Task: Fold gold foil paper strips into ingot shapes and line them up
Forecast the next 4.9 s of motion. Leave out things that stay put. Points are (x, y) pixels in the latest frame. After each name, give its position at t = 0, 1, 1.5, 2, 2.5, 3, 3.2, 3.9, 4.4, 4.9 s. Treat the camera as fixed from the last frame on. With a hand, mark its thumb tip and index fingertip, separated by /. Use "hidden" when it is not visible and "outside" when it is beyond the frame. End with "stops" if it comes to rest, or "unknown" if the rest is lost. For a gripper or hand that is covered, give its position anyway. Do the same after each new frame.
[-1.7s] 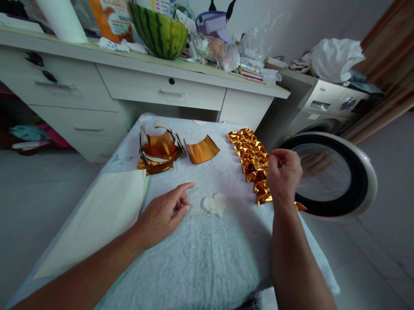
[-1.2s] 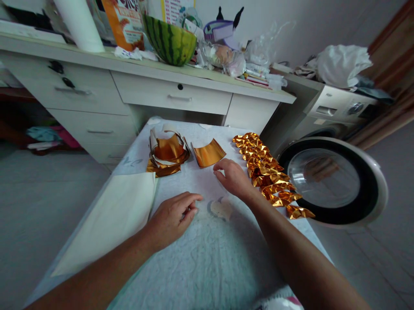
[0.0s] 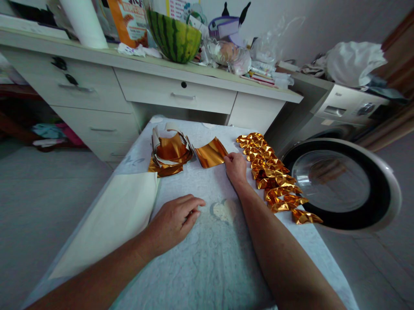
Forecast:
gold foil paper sheet with white back: (212, 153) (211, 153) (213, 154) (214, 154) (222, 147) (207, 171) (202, 178) (203, 188) (203, 199) (203, 199)
left hand: (197, 211)/(205, 207) (198, 211)/(206, 209) (197, 212)/(206, 209) (198, 212)/(206, 209) (197, 212)/(206, 210) (190, 198)/(182, 176) (189, 199)/(183, 172) (190, 198)/(194, 183) (197, 207)/(198, 209) (194, 206)/(195, 208)
right hand: (227, 157)/(224, 160) (228, 155)/(225, 163) (231, 157)/(227, 156) (230, 156)/(228, 157) (240, 147)/(235, 148) (226, 185)/(220, 183) (221, 193)/(215, 191) (219, 198)/(220, 201) (217, 206)/(219, 202) (218, 198)/(221, 202)

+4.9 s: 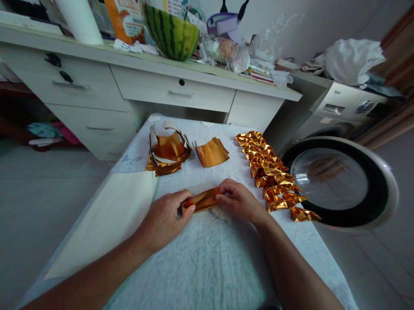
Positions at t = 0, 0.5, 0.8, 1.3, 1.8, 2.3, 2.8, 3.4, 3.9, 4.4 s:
left hand: (193, 205)/(193, 206) (187, 198)/(188, 182) (188, 198)/(189, 186) (188, 199)/(189, 192) (190, 199)/(193, 187) (190, 199)/(194, 183) (192, 191)/(191, 191) (188, 186)/(188, 194) (188, 188)/(188, 194) (190, 191)/(189, 195)
right hand: (217, 196)/(220, 200) (214, 192)/(215, 194) (214, 192)/(215, 195) (213, 193)/(214, 187) (212, 193)/(214, 187) (213, 193)/(212, 192) (215, 187)/(222, 184) (214, 187)/(219, 185) (215, 184)/(219, 186) (216, 184)/(220, 185)

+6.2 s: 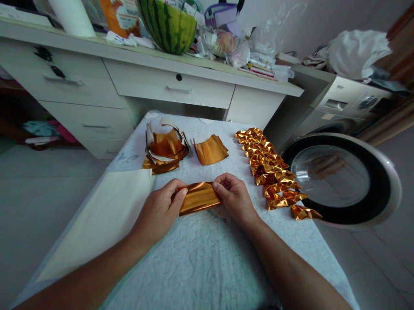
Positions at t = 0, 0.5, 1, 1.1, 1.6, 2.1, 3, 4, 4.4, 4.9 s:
left hand: (187, 189)/(186, 195) (187, 192)/(188, 183) (201, 204)/(208, 195) (202, 209)/(210, 199) (204, 213)/(211, 196) (203, 214)/(210, 200) (198, 217)/(201, 209) (190, 220)/(190, 220) (190, 220)/(189, 223) (189, 219)/(188, 224)
right hand: (213, 184)/(215, 188) (215, 186)/(213, 190) (216, 184)/(213, 187) (216, 184)/(213, 187) (217, 184)/(214, 186) (217, 184)/(214, 182) (210, 191)/(208, 190) (197, 203)/(211, 187) (214, 205)/(214, 182) (227, 200)/(217, 176)

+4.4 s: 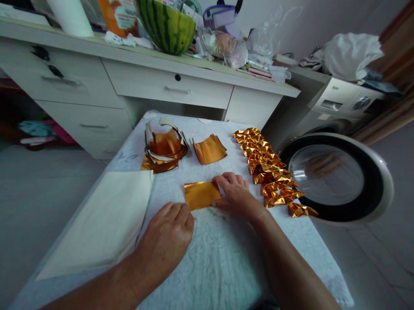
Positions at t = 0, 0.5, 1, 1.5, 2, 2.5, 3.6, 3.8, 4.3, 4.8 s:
left hand: (189, 218)/(188, 221) (188, 217)/(187, 222) (195, 213)/(198, 204) (197, 208)/(200, 202) (195, 204)/(195, 209) (193, 203)/(194, 207) (191, 198)/(187, 202) (191, 198)/(187, 202) (190, 197)/(188, 205) (190, 199)/(188, 206)
right hand: (213, 204)/(213, 181) (226, 199)/(216, 175) (209, 210)/(206, 196) (208, 205)/(206, 197) (210, 202)/(208, 202) (212, 198)/(211, 202) (213, 193)/(214, 195) stops

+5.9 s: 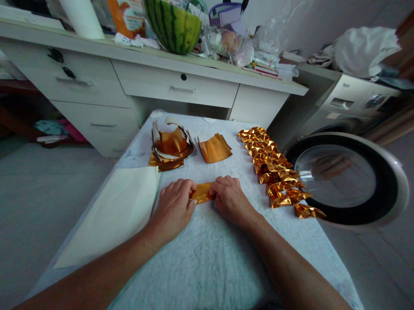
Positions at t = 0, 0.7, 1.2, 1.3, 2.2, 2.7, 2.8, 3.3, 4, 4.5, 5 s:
gold foil paper sheet with white back: (204, 192) (204, 192) (206, 192) (206, 192) (206, 192) (206, 192) (205, 192) (206, 192) (206, 190) (205, 190) (208, 177)
left hand: (192, 199)/(195, 193) (193, 198)/(194, 198) (193, 199)/(195, 202) (193, 199)/(196, 202) (194, 199)/(199, 199) (195, 208)/(199, 207) (192, 209)/(196, 209) (189, 211)/(194, 214) (196, 201)/(198, 184) (191, 191)/(191, 170) (198, 196)/(202, 187)
right hand: (218, 194)/(211, 198) (200, 196)/(211, 194) (205, 196)/(212, 180) (209, 195)/(215, 174) (211, 191)/(220, 165) (215, 193)/(221, 165) (219, 193)/(225, 165) (223, 185)/(219, 174) (220, 190)/(219, 190) (218, 192)/(219, 193) (216, 186)/(214, 185)

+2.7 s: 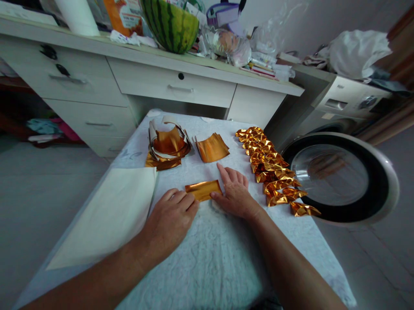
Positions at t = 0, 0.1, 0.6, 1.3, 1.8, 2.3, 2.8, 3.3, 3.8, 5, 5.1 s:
gold foil paper sheet with white back: (203, 191) (203, 191) (203, 191) (204, 190) (202, 190) (205, 176) (198, 182) (200, 185) stops
left hand: (193, 207)/(197, 206) (189, 208)/(193, 209) (186, 210)/(191, 213) (194, 200)/(195, 183) (188, 190)/(188, 169) (195, 195)/(199, 186) (200, 195)/(201, 180) (191, 187)/(196, 187) (186, 185)/(179, 173) (188, 186)/(189, 181) (190, 186)/(190, 180)
right hand: (212, 193)/(218, 165) (217, 192)/(222, 165) (220, 184)/(216, 174) (217, 189)/(217, 189) (215, 191)/(216, 192) (213, 185)/(211, 184) (201, 202)/(197, 185) (211, 182)/(215, 175) (211, 181)/(216, 179) (209, 197)/(206, 188) (209, 200)/(205, 190)

